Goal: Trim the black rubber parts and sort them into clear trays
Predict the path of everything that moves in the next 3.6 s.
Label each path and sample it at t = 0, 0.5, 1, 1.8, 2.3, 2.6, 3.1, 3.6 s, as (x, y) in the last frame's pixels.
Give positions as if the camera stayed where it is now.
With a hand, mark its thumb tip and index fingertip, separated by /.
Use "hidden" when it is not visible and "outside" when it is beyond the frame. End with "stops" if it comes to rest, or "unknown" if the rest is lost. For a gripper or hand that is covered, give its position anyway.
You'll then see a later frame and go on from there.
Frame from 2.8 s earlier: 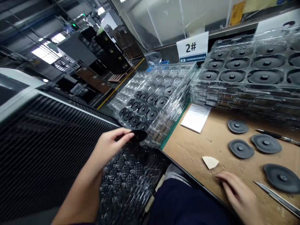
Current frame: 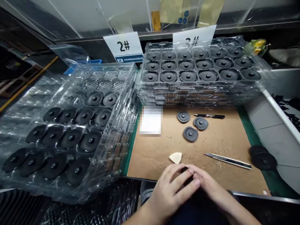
black rubber disc: (187, 176) (154, 165) (169, 166) (186, 184) (177, 174) (172, 168) (167, 170) (174, 178)
cream wedge-shaped pad: (176, 157) hidden hidden hidden hidden hidden (161, 156) hidden
left hand: (187, 195)/(200, 184) (146, 168)/(153, 154) (174, 174)/(172, 155) (188, 179)/(187, 164) (174, 166)/(181, 160) (161, 168)/(171, 153) (169, 167)/(168, 151) (170, 176)/(174, 156)
right hand: (194, 175)/(179, 168) (175, 169)/(169, 168) (174, 176)/(164, 167) (190, 171)/(176, 169) (179, 165)/(168, 159) (186, 159)/(180, 156) (170, 168)/(161, 165) (180, 165)/(169, 165)

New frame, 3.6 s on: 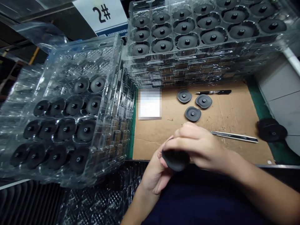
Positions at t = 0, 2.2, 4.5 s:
right hand: (181, 146)/(168, 147) (173, 162)/(159, 153) unknown

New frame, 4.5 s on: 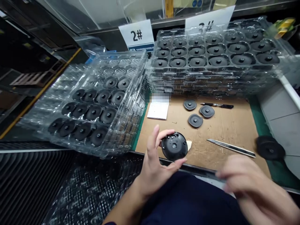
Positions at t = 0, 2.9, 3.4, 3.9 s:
black rubber disc: hidden hidden outside (246, 165)

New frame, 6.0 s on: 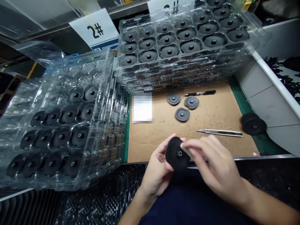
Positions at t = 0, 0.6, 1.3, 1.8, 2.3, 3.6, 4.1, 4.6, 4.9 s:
black rubber disc: (178, 153) (180, 159) (164, 147) (171, 154) (173, 163) hidden (164, 155) (166, 146) (160, 155)
cream wedge-shaped pad: (187, 149) (177, 136) (158, 154) (178, 150) hidden hidden (183, 136) (153, 156) (192, 139)
left hand: (174, 169)/(174, 138) (172, 163)/(180, 143) (158, 156)/(161, 134) (160, 167)/(167, 137) (163, 164)/(174, 145) unknown
right hand: (192, 156)/(182, 150) (183, 139)/(173, 136) (169, 163)/(155, 155) (187, 156)/(175, 148) (178, 152)/(165, 153) (163, 160)/(152, 161) (183, 140)/(178, 134) (170, 170)/(155, 160) (196, 139)/(189, 130)

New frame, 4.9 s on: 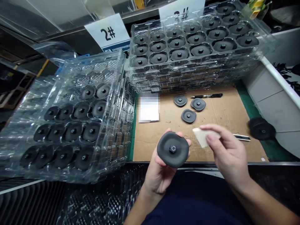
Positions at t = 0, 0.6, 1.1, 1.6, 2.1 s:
black rubber disc: (173, 149) (178, 147) (175, 148) (178, 150) (186, 149)
cream wedge-shaped pad: (203, 137) (188, 142) (181, 163) hidden hidden
left hand: (161, 156)/(169, 132) (174, 151)/(173, 132) (175, 158)/(172, 131) (160, 146)/(179, 133) (195, 165)/(168, 133)
right hand: (208, 137)/(201, 128) (196, 148)/(187, 136) (191, 164)/(179, 161) (186, 141)/(180, 138) (204, 146)/(199, 136)

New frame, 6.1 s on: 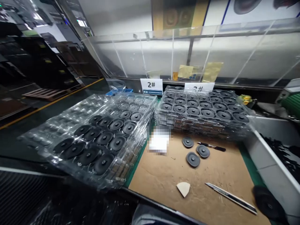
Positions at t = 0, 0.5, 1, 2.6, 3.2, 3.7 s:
black rubber disc: hidden hidden (213, 192) (180, 182) (190, 184) (194, 195)
cream wedge-shaped pad: (183, 189) (183, 189) (183, 189) (178, 201) (177, 205) hidden

